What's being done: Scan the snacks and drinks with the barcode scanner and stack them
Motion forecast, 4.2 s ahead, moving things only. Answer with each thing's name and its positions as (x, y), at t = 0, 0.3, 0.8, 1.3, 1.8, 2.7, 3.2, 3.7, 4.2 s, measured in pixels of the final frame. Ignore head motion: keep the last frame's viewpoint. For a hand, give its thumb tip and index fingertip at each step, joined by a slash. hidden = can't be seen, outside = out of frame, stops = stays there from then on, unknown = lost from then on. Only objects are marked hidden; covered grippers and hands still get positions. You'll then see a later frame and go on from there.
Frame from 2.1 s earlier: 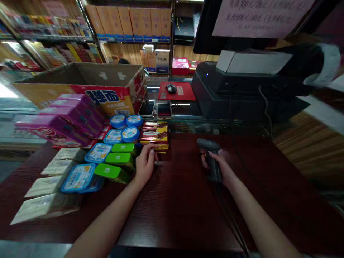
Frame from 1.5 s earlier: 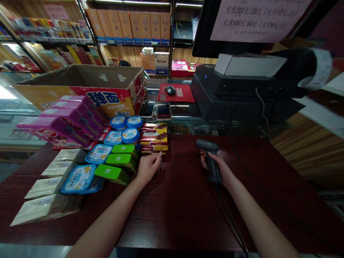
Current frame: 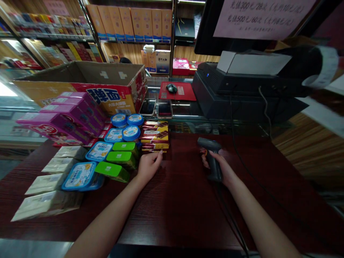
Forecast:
red and yellow snack packet: (155, 139) (155, 139) (155, 139) (155, 139) (155, 139) (155, 139) (155, 139) (157, 138) (172, 148)
left hand: (162, 152)/(155, 165) (161, 152)/(155, 165) (162, 153)/(156, 165) (162, 153)/(157, 165) (162, 153)/(156, 166) (162, 153)/(157, 166) (161, 152)/(159, 164) (160, 144)/(158, 128) (162, 151)/(168, 143)

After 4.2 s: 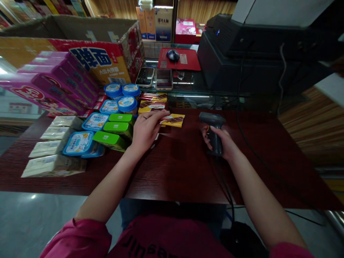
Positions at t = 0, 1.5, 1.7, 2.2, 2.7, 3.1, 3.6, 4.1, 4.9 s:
black handheld barcode scanner: (214, 128) (222, 133) (218, 135) (207, 140) (205, 141) (238, 124) (241, 121) (237, 122) (228, 126)
red and yellow snack packet: (170, 120) (180, 133) (181, 131) (180, 129) (179, 130) (188, 127) (188, 132) (194, 130) (190, 118)
left hand: (160, 122)/(167, 114) (178, 134)/(180, 119) (178, 126)/(175, 114) (185, 116)/(181, 115) (184, 117)/(181, 116) (184, 118)/(185, 106) (195, 143)/(201, 138) (189, 141)/(192, 133) (188, 128)/(189, 119)
right hand: (208, 127)/(205, 129) (213, 140)/(211, 140) (208, 146)/(210, 146) (203, 150)/(202, 145) (199, 151)/(202, 150) (227, 128)/(225, 131) (231, 124)/(227, 125) (228, 124)/(225, 126) (220, 128)/(221, 133)

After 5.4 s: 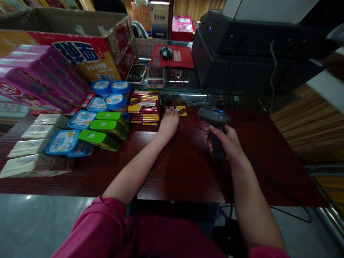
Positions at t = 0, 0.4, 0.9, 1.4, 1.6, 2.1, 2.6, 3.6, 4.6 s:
black handheld barcode scanner: (216, 124) (215, 122) (210, 126) (214, 125) (217, 128) (201, 135) (201, 134) (212, 128) (225, 121)
red and yellow snack packet: (175, 111) (175, 108) (170, 106) (170, 106) (170, 106) (170, 106) (170, 106) (170, 106) hidden
red and yellow snack packet: (143, 109) (143, 109) (144, 111) (171, 111) (176, 120) (175, 124) (174, 126) (176, 125) (179, 107)
left hand: (173, 118)/(176, 111) (174, 117)/(177, 106) (144, 119)/(142, 101) (160, 116)/(163, 110) (169, 120)/(171, 115) (167, 125)/(172, 120) (169, 126)/(169, 113) (166, 125)/(173, 121) (178, 104)/(178, 104)
right hand: (206, 126)/(207, 128) (207, 125)/(206, 128) (203, 126)/(202, 128) (208, 129)/(206, 130) (209, 134)/(210, 136) (193, 143)/(199, 144) (193, 142)/(200, 145) (201, 133)/(207, 137) (216, 125)/(218, 132)

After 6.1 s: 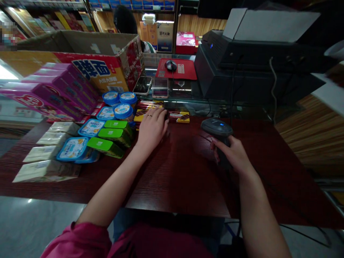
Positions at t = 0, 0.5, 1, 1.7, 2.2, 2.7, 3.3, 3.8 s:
black handheld barcode scanner: (219, 135) (213, 136) (215, 138) (211, 143) (220, 138) (224, 135) (230, 133) (226, 133)
red and yellow snack packet: (148, 118) (156, 121) (176, 133) (179, 133) (180, 135) (181, 141) (185, 115) (183, 115)
left hand: (167, 120)/(168, 111) (152, 128)/(160, 122) (172, 132)/(173, 127) (176, 129)/(178, 125) (172, 137)/(181, 128) (170, 142)/(182, 140) (184, 114)/(188, 112) (185, 112)/(184, 108)
right hand: (209, 138)/(213, 142) (204, 140)/(209, 142) (205, 143)/(209, 145) (201, 150)/(210, 155) (210, 142)/(215, 147) (213, 141)/(218, 144) (220, 135)/(223, 140) (217, 135)/(220, 143)

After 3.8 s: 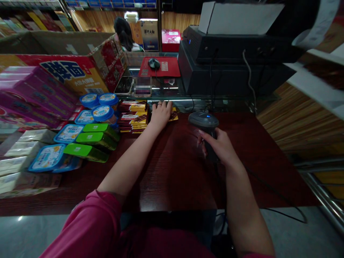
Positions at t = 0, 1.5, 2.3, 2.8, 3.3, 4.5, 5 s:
black handheld barcode scanner: (205, 127) (191, 133) (185, 138) (177, 143) (178, 143) (205, 128) (204, 127)
red and yellow snack packet: (169, 113) (160, 114) (160, 114) (160, 114) (160, 114) hidden hidden
red and yellow snack packet: (133, 120) (134, 119) (151, 131) (157, 131) (157, 131) (165, 113) (163, 112)
left hand: (170, 110)/(169, 106) (141, 128)/(137, 113) (144, 129)/(148, 122) (151, 133)/(155, 124) (153, 134)/(155, 124) (165, 118)/(167, 117) (159, 115)/(165, 116)
right hand: (196, 130)/(202, 137) (182, 139)/(188, 142) (177, 145)/(181, 145) (169, 154)/(177, 154) (169, 154)/(177, 152) (196, 129)/(197, 133) (195, 130)/(198, 135)

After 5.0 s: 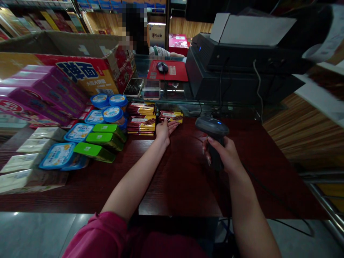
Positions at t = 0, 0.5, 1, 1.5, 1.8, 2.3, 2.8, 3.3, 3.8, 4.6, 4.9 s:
black handheld barcode scanner: (213, 134) (212, 134) (210, 134) (204, 137) (199, 138) (191, 146) (188, 148) (204, 138) (211, 137) (201, 140) (199, 140)
red and yellow snack packet: (141, 122) (141, 122) (141, 122) (144, 121) (155, 131) (168, 136) (168, 136) (168, 126) (175, 116) stops
left hand: (166, 118)/(172, 120) (177, 130)/(182, 121) (176, 133)/(177, 118) (143, 132)/(144, 120) (149, 136)/(155, 130) (163, 139)/(165, 132) (163, 140)/(165, 133) (162, 136)/(166, 125) (171, 123)/(178, 117) (164, 122)/(176, 115) (169, 123)/(176, 114)
right hand: (204, 136)/(206, 141) (204, 137)/(204, 140) (201, 137)/(203, 141) (195, 140)/(196, 142) (192, 143)/(196, 149) (182, 159)/(189, 158) (182, 160)/(187, 160) (194, 145)/(200, 149) (203, 142)/(203, 146) (192, 145)/(194, 149) (191, 144)/(194, 149)

